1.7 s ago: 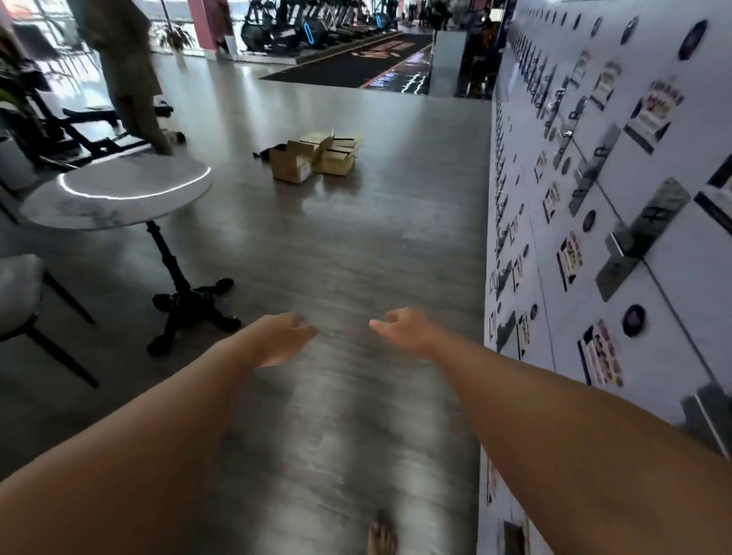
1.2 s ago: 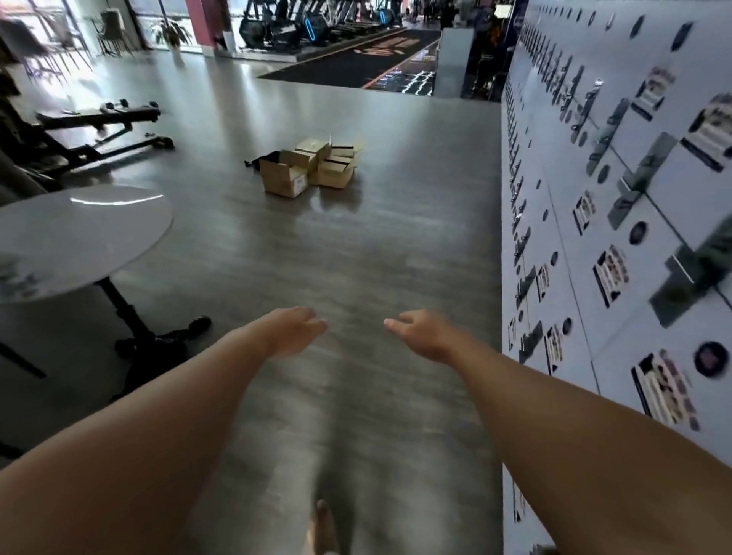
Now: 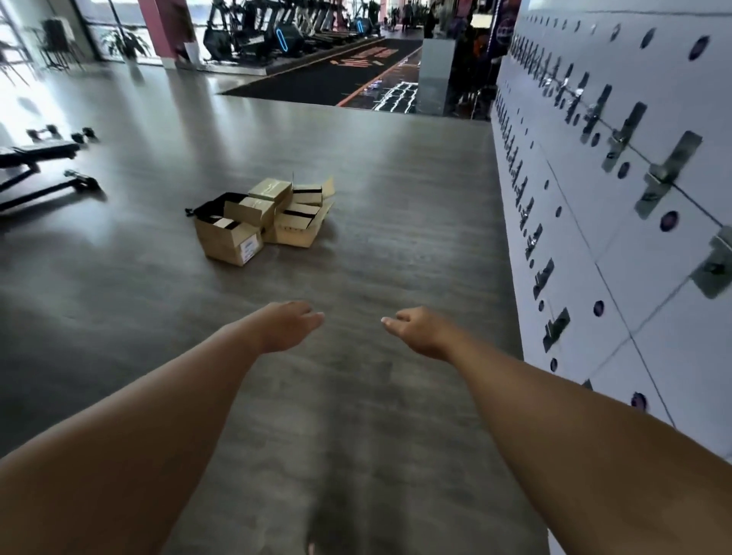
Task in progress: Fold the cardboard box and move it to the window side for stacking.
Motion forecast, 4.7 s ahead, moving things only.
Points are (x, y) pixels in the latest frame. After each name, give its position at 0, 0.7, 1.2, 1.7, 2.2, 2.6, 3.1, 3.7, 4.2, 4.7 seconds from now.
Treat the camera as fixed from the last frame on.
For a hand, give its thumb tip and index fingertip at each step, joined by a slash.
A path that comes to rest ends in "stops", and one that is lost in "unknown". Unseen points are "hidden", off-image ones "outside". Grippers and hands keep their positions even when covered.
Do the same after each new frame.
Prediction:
left hand: (321, 312)/(309, 326) (330, 190)/(323, 201) (339, 148)/(336, 152) (342, 122)/(338, 130) (344, 112)/(341, 119) (332, 108)/(329, 115) (317, 112)/(313, 119) (319, 149)/(316, 156) (315, 194)/(308, 199) (313, 196)/(307, 198)
right hand: (379, 315)/(396, 311) (369, 189)/(382, 194) (372, 141)/(379, 146) (366, 116)/(372, 121) (363, 105)/(366, 110) (347, 103)/(349, 108) (326, 104)/(324, 109) (321, 143)/(317, 147) (316, 184)/(311, 185) (313, 188)/(308, 187)

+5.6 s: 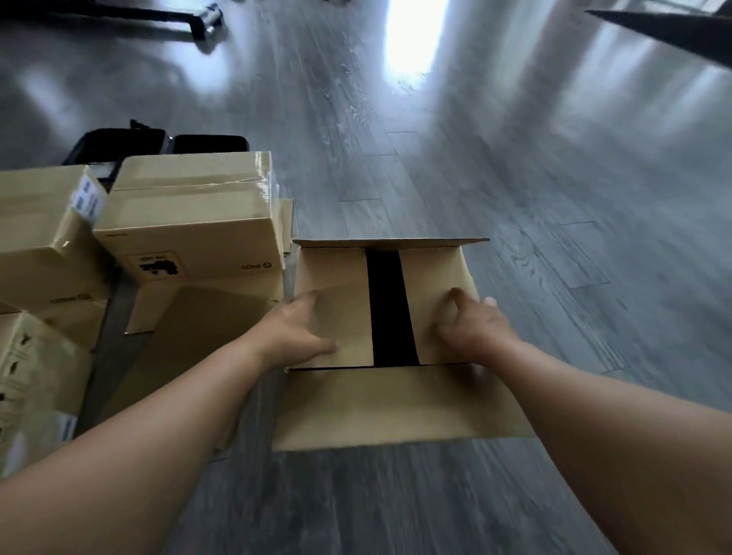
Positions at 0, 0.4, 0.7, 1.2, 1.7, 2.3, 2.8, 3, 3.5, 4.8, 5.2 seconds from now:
cardboard box with handwritten numbers: (389, 332) (386, 331) (383, 327) (381, 329) (386, 315) (386, 308) (385, 321) (402, 302) (412, 284) (438, 274) (438, 274)
flat cardboard sheet: (189, 349) (189, 349) (189, 349) (189, 349) (189, 349) (189, 349) (189, 349) (189, 349) (189, 349) (192, 362) (194, 373)
left hand: (340, 343)/(321, 294) (343, 365)/(324, 296) (339, 364)/(322, 297) (348, 360)/(321, 281) (387, 332)/(375, 310) (283, 305)/(275, 308) (316, 387)/(281, 334) (338, 357)/(302, 290) (284, 334)/(259, 276) (139, 410)/(139, 384) (145, 421)/(137, 380)
right hand: (437, 322)/(450, 301) (404, 288)/(423, 260) (399, 269)/(414, 228) (397, 285)/(413, 239) (416, 296)/(407, 260) (471, 277)/(468, 263) (442, 381)/(449, 302) (457, 358)/(481, 292) (395, 338)/(394, 280) (220, 379)/(241, 367) (227, 373)/(240, 369)

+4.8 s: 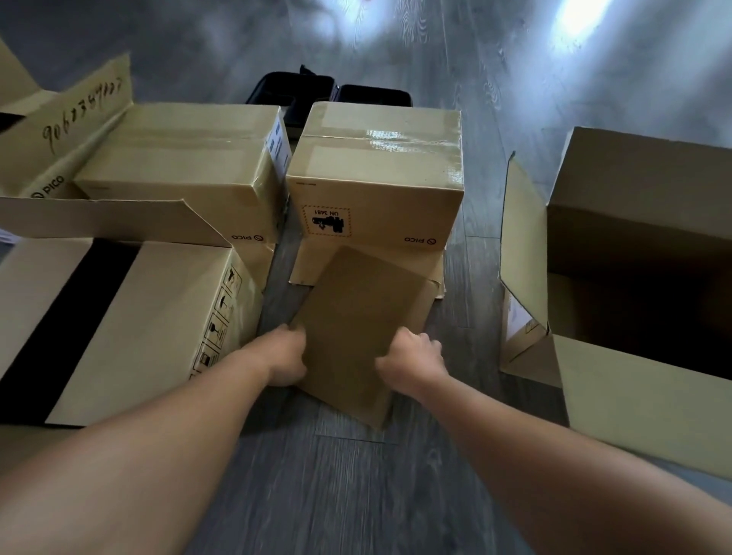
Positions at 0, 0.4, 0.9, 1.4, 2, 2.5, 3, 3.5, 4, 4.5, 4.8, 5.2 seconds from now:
cardboard box with handwritten numbers: (635, 309) (635, 309) (635, 309) (635, 309) (635, 309) (635, 309) (635, 309) (600, 311) (592, 295) (572, 289) (573, 288) (577, 287)
flat cardboard sheet: (357, 332) (360, 345) (353, 315) (346, 238) (614, 271) (647, 336) (666, 338) (702, 305) (648, 319) stops
left hand: (303, 365)/(300, 337) (308, 378)/(301, 333) (297, 361)/(287, 325) (295, 273)/(265, 243) (571, 349)/(534, 282) (595, 391)/(587, 372) (573, 373)/(558, 331) (553, 361)/(556, 329) (540, 334)/(554, 325) (500, 328)/(513, 311) (504, 320)/(531, 315) (481, 326)/(542, 299)
right hand: (382, 357)/(398, 348) (392, 354)/(406, 354) (385, 328)/(405, 325) (381, 242)/(417, 244) (659, 231)/(667, 224) (638, 312)/(660, 287) (573, 388)/(567, 290) (695, 381)/(612, 315) (708, 393)/(631, 331) (686, 367)/(667, 329) (728, 387)/(729, 379) outside

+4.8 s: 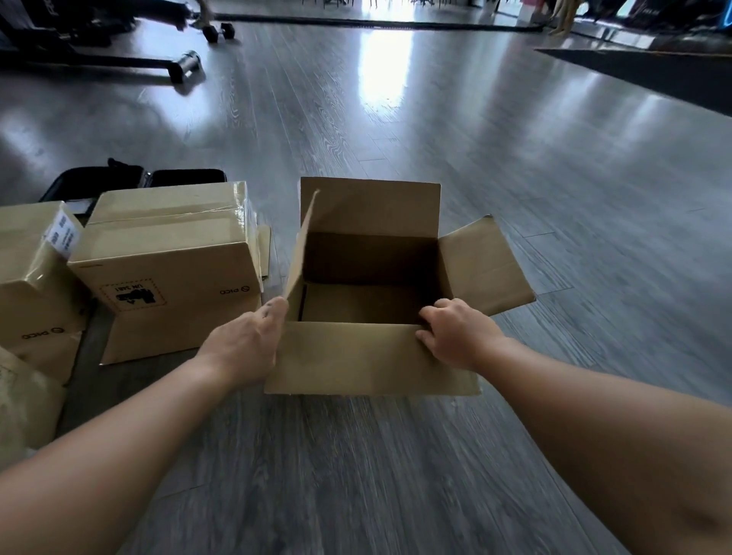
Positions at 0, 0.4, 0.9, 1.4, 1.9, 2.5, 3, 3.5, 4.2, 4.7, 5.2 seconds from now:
cardboard box with handwritten numbers: (368, 295) (372, 294) (369, 293) (367, 286) (360, 287) (358, 303) (359, 307) (359, 316) (353, 323) (332, 291) (237, 134)
left hand: (267, 332)/(284, 321) (256, 343)/(302, 308) (251, 338)/(301, 307) (245, 345)/(275, 289) (289, 333)/(288, 297) (292, 324)/(289, 290) (288, 325)/(290, 288) (289, 326)/(291, 290) (299, 318)/(285, 300) (266, 260)/(241, 253) outside
right hand: (420, 330)/(427, 325) (455, 328)/(465, 338) (467, 326)/(443, 320) (449, 313)/(439, 308) (429, 302)/(416, 278) (421, 283)/(425, 266) (396, 264)/(425, 241) (414, 285)/(422, 259) (387, 310)/(405, 285) (362, 270)/(392, 229) outside

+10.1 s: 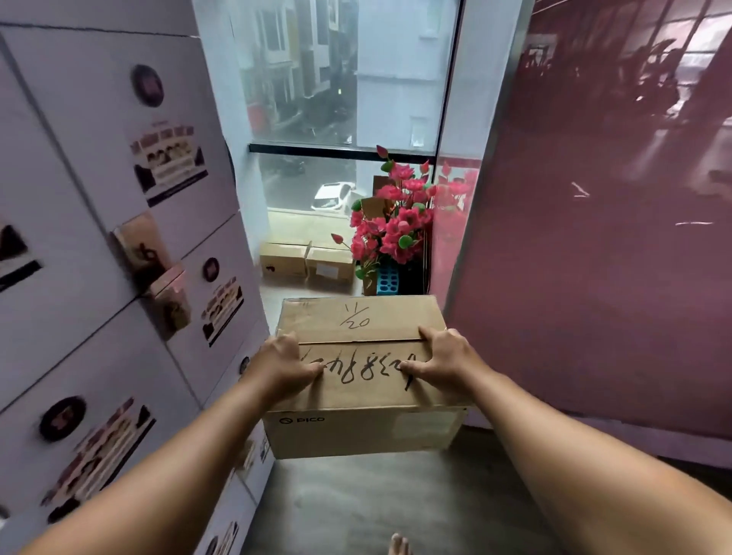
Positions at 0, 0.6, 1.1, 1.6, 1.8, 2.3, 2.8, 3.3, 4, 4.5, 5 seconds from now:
cardboard box with handwritten numbers: (363, 370) (346, 234) (336, 193) (321, 166) (311, 165) (296, 170) (288, 192) (286, 221) (286, 226) (289, 215) (289, 215)
left hand: (325, 362)/(302, 356) (323, 234)/(309, 232) (316, 190)/(307, 192) (303, 167)/(296, 168) (295, 166)/(288, 166) (282, 171)/(276, 169) (275, 193)/(270, 190) (271, 223)/(269, 219) (268, 229)/(268, 224) (285, 208)/(283, 208) (320, 155)/(320, 157)
right hand: (396, 364)/(417, 332) (365, 232)/(376, 223) (350, 190)/(359, 186) (332, 165)/(338, 164) (322, 163)/(328, 163) (307, 172)/(314, 170) (301, 195)/(306, 193) (297, 227)/(304, 223) (297, 231)/(305, 227) (302, 209)/(309, 213) (336, 160)/(345, 167)

